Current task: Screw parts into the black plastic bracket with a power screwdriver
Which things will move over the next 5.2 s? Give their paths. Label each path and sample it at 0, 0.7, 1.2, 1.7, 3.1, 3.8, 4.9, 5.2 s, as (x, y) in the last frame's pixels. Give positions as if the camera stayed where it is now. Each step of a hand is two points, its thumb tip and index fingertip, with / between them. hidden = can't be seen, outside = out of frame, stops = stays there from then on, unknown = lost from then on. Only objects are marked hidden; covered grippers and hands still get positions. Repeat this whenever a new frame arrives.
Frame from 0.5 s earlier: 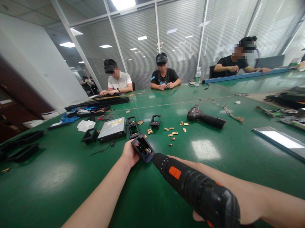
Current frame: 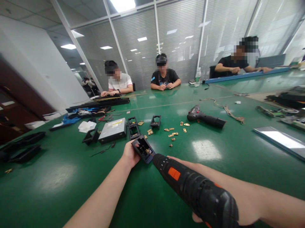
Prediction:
right hand: outside/(159, 160) outside/(159, 169) outside/(159, 162) outside/(160, 166) outside/(158, 162) outside/(160, 160) outside/(158, 163) outside/(158, 165)

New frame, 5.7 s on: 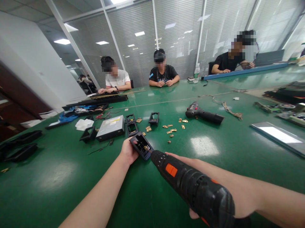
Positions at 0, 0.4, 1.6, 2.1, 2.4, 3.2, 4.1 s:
right hand: (194, 227)/(155, 159) outside/(155, 160) (195, 227)/(156, 163) outside/(156, 158) (195, 227)/(157, 158) (193, 227)/(156, 159) (195, 226)/(158, 157)

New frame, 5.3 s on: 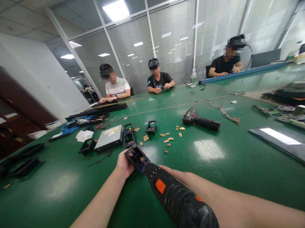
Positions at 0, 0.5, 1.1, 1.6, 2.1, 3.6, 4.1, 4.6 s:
black and orange power screwdriver: (176, 199) (170, 198) (180, 196) (189, 184) (192, 179) hidden hidden (186, 187)
right hand: outside/(150, 167) outside/(156, 170) outside/(187, 216) outside/(174, 209) outside/(171, 198) unknown

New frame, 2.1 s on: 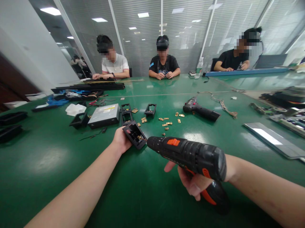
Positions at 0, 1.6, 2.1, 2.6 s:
black and orange power screwdriver: (190, 156) hidden hidden (185, 162)

